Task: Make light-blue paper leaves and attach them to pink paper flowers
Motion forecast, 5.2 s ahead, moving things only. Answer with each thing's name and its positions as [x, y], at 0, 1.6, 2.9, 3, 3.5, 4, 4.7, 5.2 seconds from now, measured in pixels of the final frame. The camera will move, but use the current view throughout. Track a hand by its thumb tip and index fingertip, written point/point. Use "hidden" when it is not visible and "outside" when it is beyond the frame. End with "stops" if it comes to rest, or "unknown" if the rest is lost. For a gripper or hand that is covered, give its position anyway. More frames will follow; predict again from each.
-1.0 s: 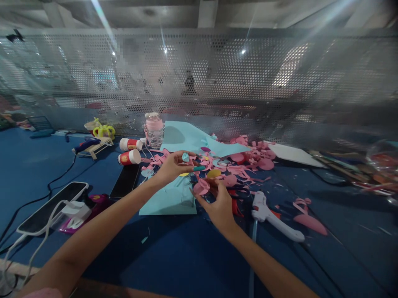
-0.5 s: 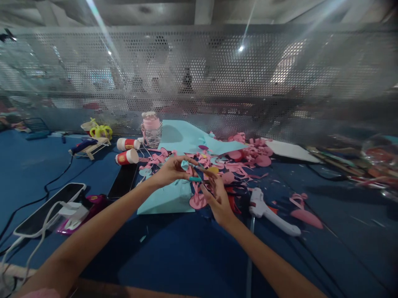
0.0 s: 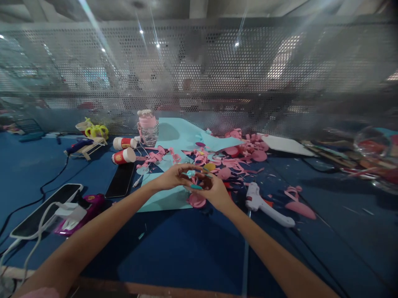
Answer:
pink paper flamingo with light-blue flower: [197, 193] [199, 199] [206, 201] [205, 200] [194, 181] [191, 185] stops
left hand: [195, 185]/[203, 169] [190, 179]/[193, 171] [198, 180]/[200, 169] [199, 179]/[198, 169] [191, 163]/[188, 152] [189, 161]/[192, 150] [189, 163]/[193, 154] [195, 169]/[189, 165]
right hand: [191, 189]/[196, 175] [190, 187]/[195, 191] unknown

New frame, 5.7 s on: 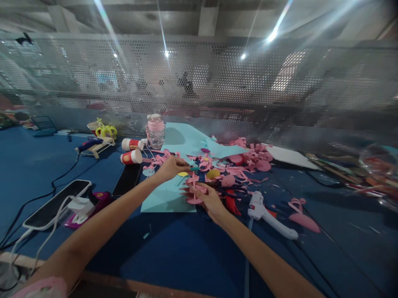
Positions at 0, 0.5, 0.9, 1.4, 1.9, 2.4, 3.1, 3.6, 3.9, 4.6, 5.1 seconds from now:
pink paper flamingo with light-blue flower: [195, 187] [195, 187] [195, 187] [193, 190] [198, 185] [200, 183] [204, 178] [204, 176] [203, 174] [188, 156] [192, 162]
pink paper flamingo with yellow base: [183, 172] [183, 172] [183, 172] [183, 172] [183, 172] [183, 172] [179, 168] [176, 166] [175, 164] [172, 159] [171, 160]
left hand: [194, 169]/[190, 172] [184, 164]/[184, 165] [178, 151]/[181, 139] [191, 170]/[195, 163] [190, 170]/[193, 153] [198, 180]/[198, 172] [183, 168]/[174, 154] unknown
right hand: [191, 188]/[189, 183] [191, 188]/[189, 183] [192, 188]/[189, 183] [190, 190]/[187, 185] [195, 184]/[194, 179] [197, 185]/[201, 180] [202, 182]/[203, 178] [201, 183]/[201, 178] [201, 180]/[202, 177] [184, 160]/[185, 157] [194, 158]/[194, 157]

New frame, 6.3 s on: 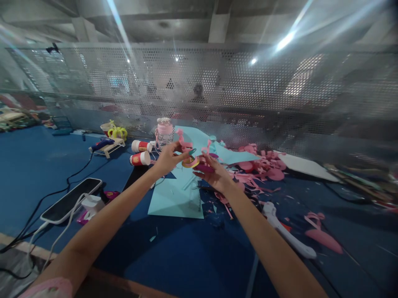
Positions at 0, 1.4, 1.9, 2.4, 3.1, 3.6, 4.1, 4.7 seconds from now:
pink paper flamingo with light-blue flower: [206, 158] hidden [199, 165] [195, 167] [199, 155] [203, 160] [202, 164] [210, 152]
pink paper flamingo with yellow base: [186, 150] [179, 167] [177, 172] stops
pink paper flamingo with red base: hidden [159, 161] [168, 162] [167, 149] [174, 154] [187, 148] [185, 148] [181, 149]
left hand: [192, 152]/[190, 147] [180, 172]/[181, 165] [166, 170]/[166, 164] [161, 155]/[160, 149] [162, 154]/[174, 142] [172, 139]/[172, 132] [186, 152]/[185, 136] [186, 156]/[182, 147]

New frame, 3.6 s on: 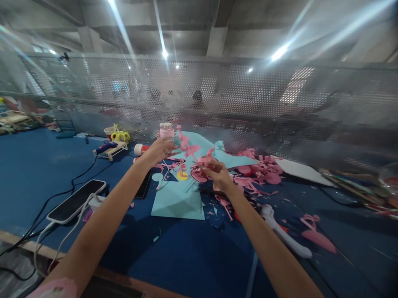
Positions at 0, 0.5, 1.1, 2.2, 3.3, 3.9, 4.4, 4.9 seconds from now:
pink paper flamingo with light-blue flower: [205, 163] [203, 167] [211, 156] [204, 162] [212, 160] [213, 161] [204, 162] [199, 159]
pink paper flamingo with red base: [190, 152] [188, 152] [184, 152] [187, 159] [187, 158] [189, 185] stops
left hand: [175, 143]/[176, 136] [189, 155]/[188, 141] [188, 160]/[184, 151] [191, 164]/[189, 162] [191, 162]/[186, 162] [189, 174]/[188, 172] [193, 165]/[194, 158] [194, 165]/[192, 162]
right hand: [201, 169]/[204, 169] [193, 174]/[197, 174] [209, 162]/[207, 160] [201, 169]/[203, 165] [209, 164]/[212, 161] [211, 164]/[212, 156] [202, 170]/[204, 158] [200, 170]/[200, 163]

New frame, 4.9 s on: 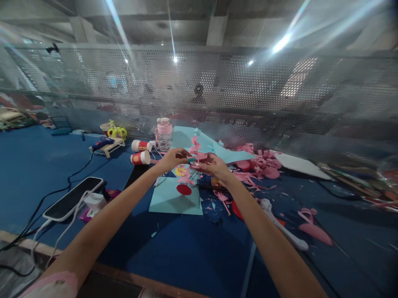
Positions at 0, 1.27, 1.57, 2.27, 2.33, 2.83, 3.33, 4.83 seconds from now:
pink paper flamingo with light-blue flower: [197, 154] [208, 155] [209, 155] [212, 156] [212, 155] [190, 156] [174, 152] hidden
pink paper flamingo with red base: [185, 183] [194, 186] [198, 182] [155, 148] [148, 142] [153, 152] stops
light-blue paper flamingo with purple base: hidden hidden hidden hidden hidden [212, 154] [214, 148] [201, 157]
left hand: [191, 161]/[190, 157] [193, 193]/[190, 180] [191, 179]/[193, 176] [168, 157]/[170, 155] [162, 155]/[164, 151] [194, 164]/[192, 158] [176, 164]/[172, 160] [205, 172]/[200, 167]
right hand: [198, 165]/[198, 158] [204, 165]/[208, 162] unknown

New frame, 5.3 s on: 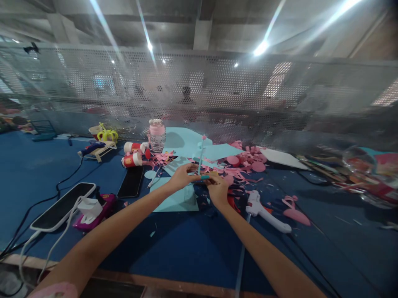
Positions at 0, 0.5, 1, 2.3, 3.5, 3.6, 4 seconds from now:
light-blue paper flamingo with purple base: [201, 158] [195, 164] [200, 161] [190, 142] [191, 158] stops
rectangular light-blue paper sheet: [175, 197] [175, 197] [175, 197] [175, 197] [172, 200] [172, 202] [162, 185]
left hand: [203, 178]/[200, 167] [192, 175]/[193, 178] [191, 178]/[192, 179] [186, 153]/[186, 147] [172, 193]/[172, 172] [171, 192]/[172, 174] [159, 170]/[164, 163]
right hand: [204, 177]/[202, 177] [199, 179]/[200, 177] [207, 174]/[202, 176] [204, 175]/[205, 178] [186, 206]/[183, 183] [186, 207]/[181, 187] [193, 185]/[196, 170]

